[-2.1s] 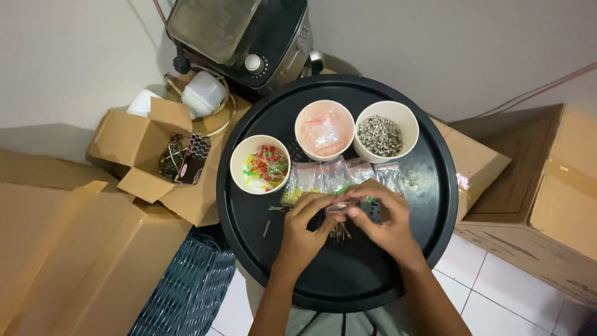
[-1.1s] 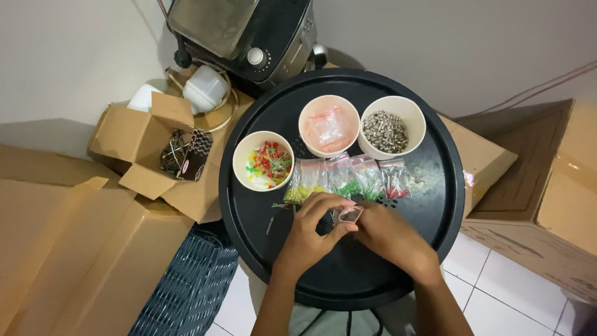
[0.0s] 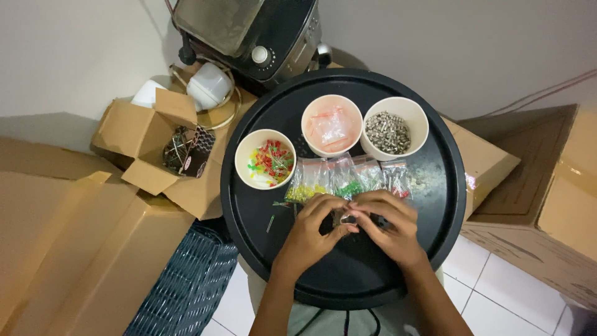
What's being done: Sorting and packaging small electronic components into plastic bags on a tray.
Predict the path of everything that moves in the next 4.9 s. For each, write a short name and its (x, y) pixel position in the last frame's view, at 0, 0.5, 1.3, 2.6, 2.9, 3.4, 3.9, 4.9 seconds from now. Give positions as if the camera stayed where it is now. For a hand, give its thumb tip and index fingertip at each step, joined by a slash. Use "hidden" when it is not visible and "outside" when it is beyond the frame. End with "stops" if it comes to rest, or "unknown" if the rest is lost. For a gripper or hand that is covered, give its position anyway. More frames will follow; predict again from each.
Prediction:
small clear zip bag: (345, 218) (338, 211) (340, 206) (338, 206) (348, 207) (348, 212) (346, 216) (342, 210)
left hand: (354, 223)/(349, 207) (347, 216)/(343, 197) (349, 210)/(346, 192) (346, 213)/(341, 190) (356, 217)/(347, 197) (354, 221)/(349, 198) (355, 225)/(350, 202) (347, 215)/(348, 195)
right hand: (351, 211)/(351, 206) (347, 204)/(349, 205) (338, 225)/(349, 218) (366, 214)/(362, 206) (363, 199)/(365, 191) (371, 201)/(370, 195) (364, 206)/(365, 204) (348, 223)/(346, 218)

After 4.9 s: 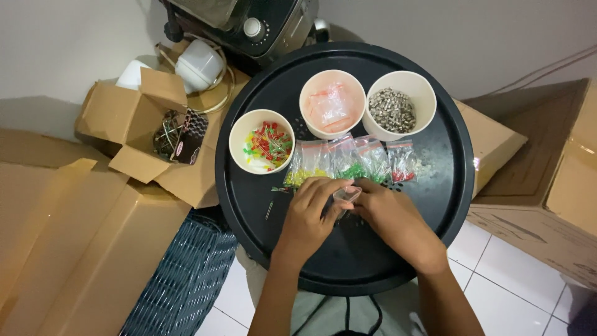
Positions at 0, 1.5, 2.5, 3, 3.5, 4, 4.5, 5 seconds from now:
small clear zip bag: (346, 195) (351, 202) (344, 197) (346, 198) (342, 198) (354, 206) (359, 211) (359, 206)
left hand: (351, 200)/(352, 179) (359, 210)/(353, 182) (353, 206)/(349, 181) (355, 206)/(352, 182) (351, 204)/(348, 180) (364, 218)/(360, 192) (368, 222)/(365, 198) (369, 218)/(365, 190)
right hand: (351, 209)/(349, 204) (365, 191)/(363, 185) (338, 205)/(340, 199) (340, 213)/(329, 199) (346, 206)/(343, 201) (375, 178)/(369, 162) (378, 176)/(369, 157) (372, 191)/(376, 185)

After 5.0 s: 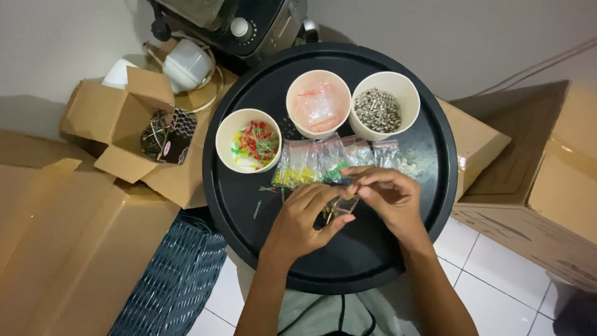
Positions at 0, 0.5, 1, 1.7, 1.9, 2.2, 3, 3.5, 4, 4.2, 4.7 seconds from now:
small clear zip bag: (344, 204) (338, 201) (330, 193) (331, 178) (329, 186) (332, 189) (332, 198) (336, 203) (328, 195) stops
bunch of yellow LEDs: hidden hidden hidden (324, 220) (324, 220) (324, 220) (324, 220) (324, 220) (324, 220) (324, 220) (344, 185)
left hand: (353, 216)/(350, 188) (345, 210)/(344, 186) (339, 203)/(334, 176) (337, 187)/(330, 163) (337, 195)/(329, 174) (341, 199)/(337, 174) (342, 208)/(338, 180) (341, 213)/(341, 184) (334, 203)/(332, 176) stops
right hand: (357, 190)/(361, 184) (354, 189)/(346, 176) (343, 215)/(342, 204) (344, 165)/(351, 151) (336, 179)/(342, 167) (337, 183)/(338, 176) (336, 207)/(333, 206) (332, 211)/(329, 207) (343, 215)/(337, 214) (341, 218)/(336, 211) (349, 192)/(341, 180)

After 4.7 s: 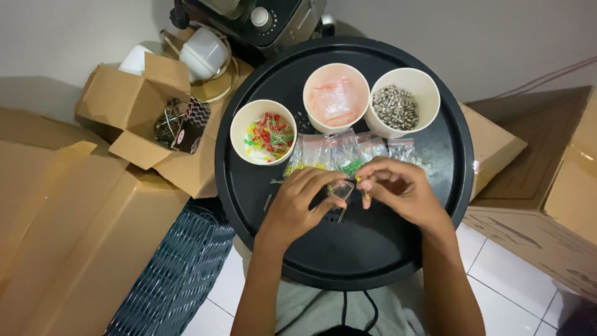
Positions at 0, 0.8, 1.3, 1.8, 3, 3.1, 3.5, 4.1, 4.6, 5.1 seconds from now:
small clear zip bag: (340, 190) (350, 199) (349, 197) (350, 196) (350, 199) (350, 198) (349, 198) (350, 196) (348, 197) (344, 195)
left hand: (349, 202)/(347, 173) (357, 209)/(358, 181) (350, 208)/(349, 181) (355, 207)/(356, 180) (355, 209)/(355, 180) (355, 210)/(354, 182) (355, 208)/(354, 179) stops
right hand: (364, 187)/(357, 175) (363, 181)/(365, 173) (354, 186)/(351, 180) (370, 186)/(367, 179) (357, 193)/(350, 191) (355, 194)/(348, 189) (358, 189)/(349, 188) (363, 183)/(364, 179) (365, 178)/(360, 179) (347, 211)/(345, 207)

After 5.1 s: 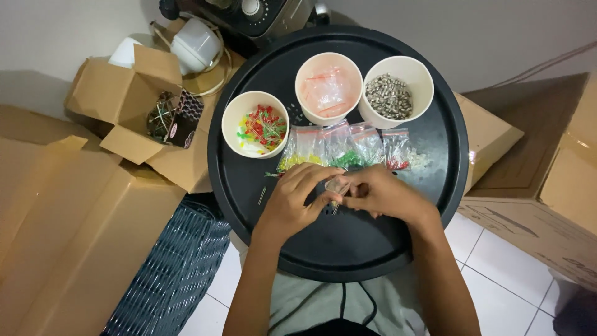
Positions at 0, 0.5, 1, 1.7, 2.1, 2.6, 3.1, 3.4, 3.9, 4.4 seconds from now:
right hand: (341, 202)/(339, 199) (347, 192)/(340, 188) (357, 173)/(353, 173) (349, 184)/(350, 171) (359, 176)/(357, 169) (334, 198)/(348, 200) (350, 160)/(349, 156) (353, 163)/(358, 157) (357, 174)/(350, 170) (345, 185)/(340, 173)

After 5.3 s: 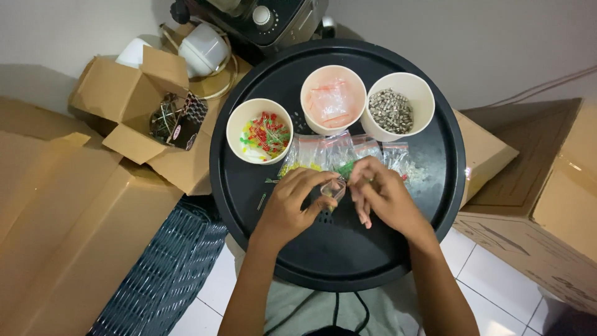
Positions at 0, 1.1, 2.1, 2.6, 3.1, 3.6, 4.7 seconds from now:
small clear zip bag: (333, 189) (336, 190) (344, 191) stops
bunch of yellow LEDs: (328, 193) (334, 198) (342, 202) (347, 205) (346, 205) hidden (347, 201)
left hand: (340, 199)/(337, 172) (342, 208)/(338, 169) (340, 202)/(340, 190) (341, 201)/(343, 188) (340, 200)/(345, 189) (345, 208)/(347, 188) (347, 212)/(349, 199)
right hand: (356, 183)/(347, 179) (345, 193)/(342, 173) (359, 181)/(351, 172) (361, 178)/(352, 173) (357, 179)/(348, 173) (352, 194)/(350, 178) (353, 193)/(347, 181)

